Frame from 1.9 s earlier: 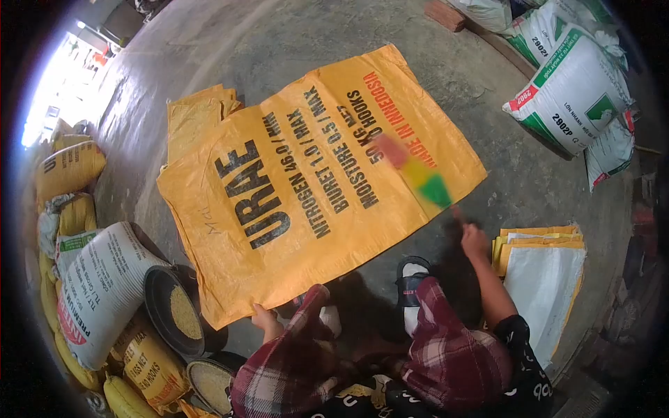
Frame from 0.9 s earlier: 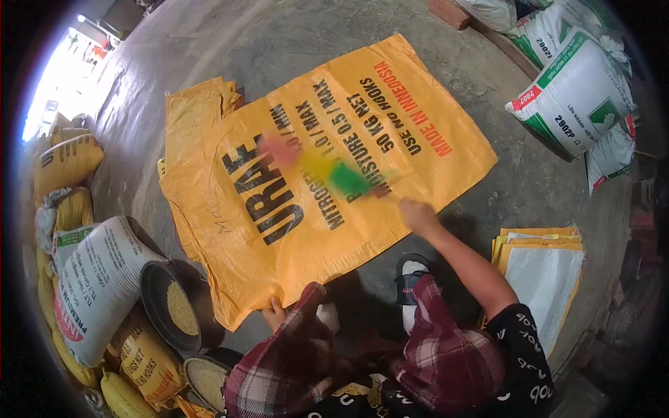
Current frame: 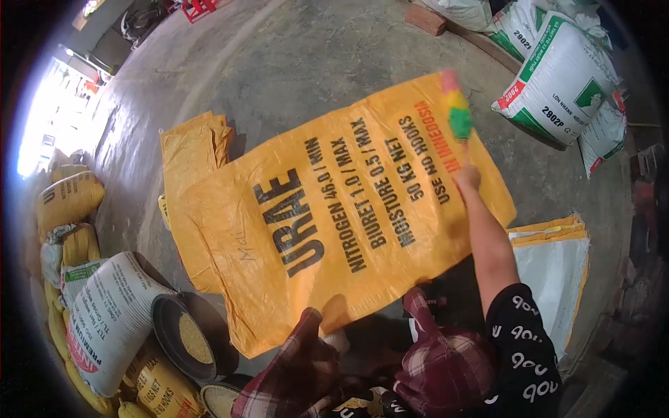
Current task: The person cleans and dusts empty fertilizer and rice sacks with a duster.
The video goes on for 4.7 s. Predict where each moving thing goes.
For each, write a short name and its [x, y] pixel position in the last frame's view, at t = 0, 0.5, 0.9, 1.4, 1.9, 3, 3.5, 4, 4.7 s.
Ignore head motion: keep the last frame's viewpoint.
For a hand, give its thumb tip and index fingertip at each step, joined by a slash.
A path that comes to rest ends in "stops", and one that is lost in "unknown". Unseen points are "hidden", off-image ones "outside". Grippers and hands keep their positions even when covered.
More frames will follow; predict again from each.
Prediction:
pink, yellow and green feather duster: [458, 111] [475, 133] [481, 141] [530, 89] [377, 212] [343, 126] [337, 159] [461, 164] [442, 201]
yellow sack printed URAE: [347, 209] [347, 205] [334, 214] [330, 211] [387, 183] [399, 183] [400, 187] [398, 185] [401, 181]
left hand: [236, 297]/[240, 292] [224, 299]/[230, 293] [235, 326]/[246, 323] [233, 311]/[241, 304] [287, 272]/[292, 279] [287, 284]/[291, 291] [289, 291]/[293, 296] [280, 291]/[286, 296] [256, 260]/[257, 248]
right hand: [464, 163]/[463, 167] [486, 196]/[506, 193] [488, 204]/[504, 204] [536, 178]/[543, 183] [445, 255]/[446, 256] [402, 165]/[404, 167] [403, 203]/[408, 209] [479, 229]/[477, 237] [473, 261]/[471, 267]

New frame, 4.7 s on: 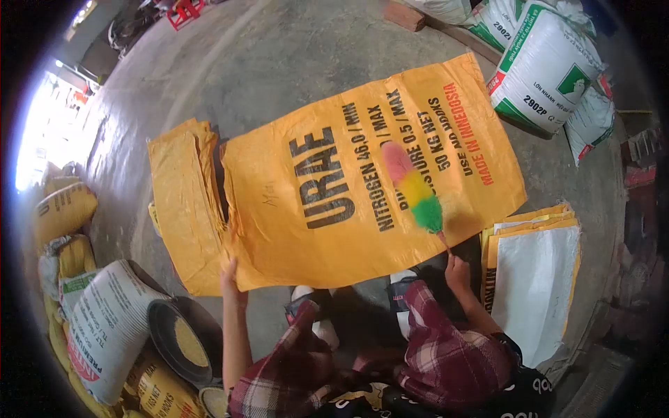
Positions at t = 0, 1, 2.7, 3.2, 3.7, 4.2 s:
pink, yellow and green feather duster: [418, 195] [509, 109] hidden [564, 344] hidden hidden
yellow sack printed URAE: [371, 178] [410, 142] [608, 286] [535, 302] [568, 327] [620, 331]
left hand: [234, 259]/[235, 247] [508, 123]/[504, 119] [581, 322]/[588, 311] [496, 349]/[482, 343] [513, 281]/[502, 285] [631, 260]/[628, 249]
right hand: [453, 254]/[452, 261] [459, 225]/[454, 223] unknown

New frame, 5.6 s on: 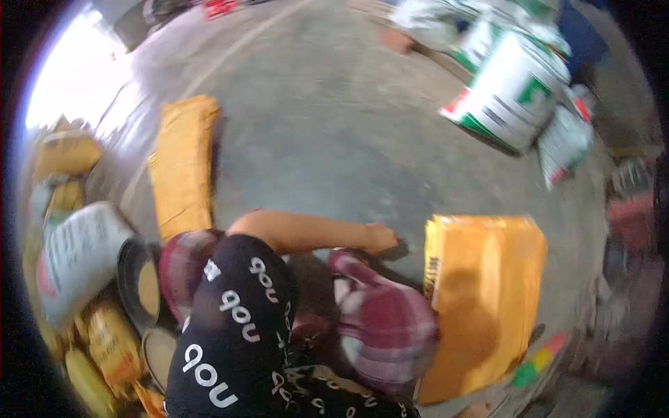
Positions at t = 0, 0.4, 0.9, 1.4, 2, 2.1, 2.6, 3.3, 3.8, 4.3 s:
pink, yellow and green feather duster: [536, 364] [543, 211] [308, 134] [269, 164] [366, 63] [392, 50] [301, 177] [383, 120] [372, 115] [404, 136]
plain yellow sack marked MAI: [185, 167] [185, 167] [182, 168] [170, 170] [228, 97] [256, 93] [321, 172] [319, 169] [315, 172] [314, 162]
left hand: [388, 247]/[391, 244] [213, 201]/[201, 199] [174, 225]/[171, 231] [139, 216]/[140, 219] [146, 95]/[142, 93] [155, 84]/[160, 92] [259, 203]/[264, 205] [260, 193]/[264, 194] [255, 197]/[257, 203] [254, 200]/[254, 203]
right hand: [499, 343]/[496, 346] [523, 285]/[519, 291] [358, 188]/[359, 200] [308, 222]/[310, 234] [359, 161]/[349, 170] [378, 154]/[365, 163] [343, 216]/[348, 223] [397, 167]/[400, 178] [393, 161]/[397, 174] [404, 185]/[407, 197]

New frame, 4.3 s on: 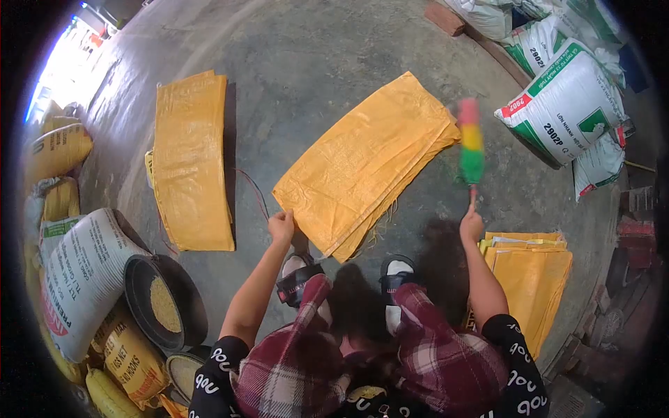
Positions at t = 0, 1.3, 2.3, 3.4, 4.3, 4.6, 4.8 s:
pink, yellow and green feather duster: [471, 146] [464, 145] [396, 202] [372, 226] [383, 193] [327, 210] [367, 137]
plain yellow sack marked MAI: [364, 165] [369, 159] [354, 130] [324, 131] [331, 140] [350, 152] [356, 155]
left hand: [289, 212]/[288, 214] [341, 249]/[352, 227] [247, 149]/[255, 147] [245, 194]/[244, 198] [290, 215]/[289, 207] [298, 227]/[299, 219] [294, 215]/[294, 212]
right hand: [468, 205]/[467, 215] [477, 215]/[469, 230] [462, 240]/[463, 257] [435, 245]/[448, 251] [439, 243]/[445, 252] [404, 228]/[410, 228] [417, 188]/[421, 194]

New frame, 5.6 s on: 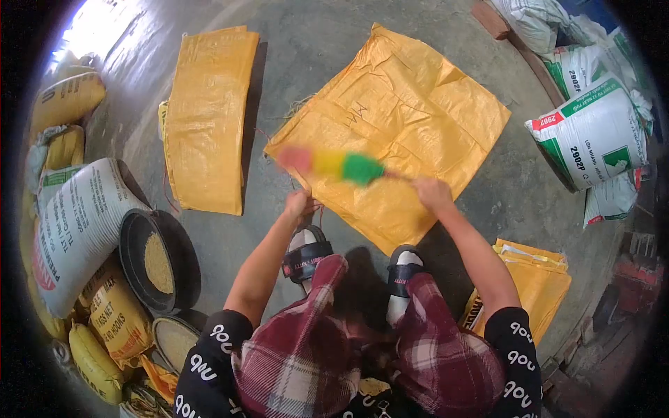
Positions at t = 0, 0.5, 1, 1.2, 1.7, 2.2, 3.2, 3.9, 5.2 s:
pink, yellow and green feather duster: [339, 165] [330, 171] [381, 103] [440, 77] [459, 94] [391, 213] [514, 153] [424, 183] [446, 103]
plain yellow sack marked MAI: [392, 136] [391, 135] [390, 136] [391, 140] [392, 137] [389, 138] [389, 139] [381, 133] [376, 115]
left hand: [310, 187]/[317, 191] [312, 182]/[314, 185] [308, 185]/[314, 190] [307, 186]/[313, 189] [310, 178]/[313, 184] [310, 184]/[311, 189] [305, 184]/[305, 188] [295, 167]/[294, 173] [284, 120]/[278, 114]
right hand: [415, 184]/[420, 185] [407, 186]/[413, 188] [457, 141]/[460, 148] [469, 125]/[473, 134] [485, 152]/[486, 160] [458, 220]/[467, 223] [507, 201]/[501, 215] [473, 221]/[475, 232] [471, 164]/[470, 188]

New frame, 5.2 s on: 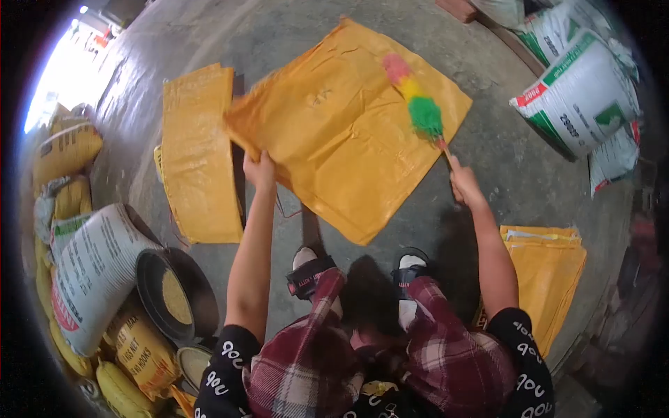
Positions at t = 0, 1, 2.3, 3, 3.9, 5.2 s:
pink, yellow and green feather duster: [416, 100] hidden [476, 143] [420, 118] [511, 155] hidden
plain yellow sack marked MAI: [350, 127] [400, 150] [386, 154] [400, 171] [406, 170] [599, 296]
left hand: [264, 149]/[259, 144] [330, 207]/[333, 200] [327, 218]/[322, 221] [324, 234]/[323, 230] [319, 231]/[317, 227] [620, 226]/[607, 197]
right hand: [453, 156]/[457, 181] [495, 214]/[498, 236] [472, 221]/[469, 229] [455, 189]/[456, 196] [504, 215]/[495, 228] [577, 398]/[580, 392]

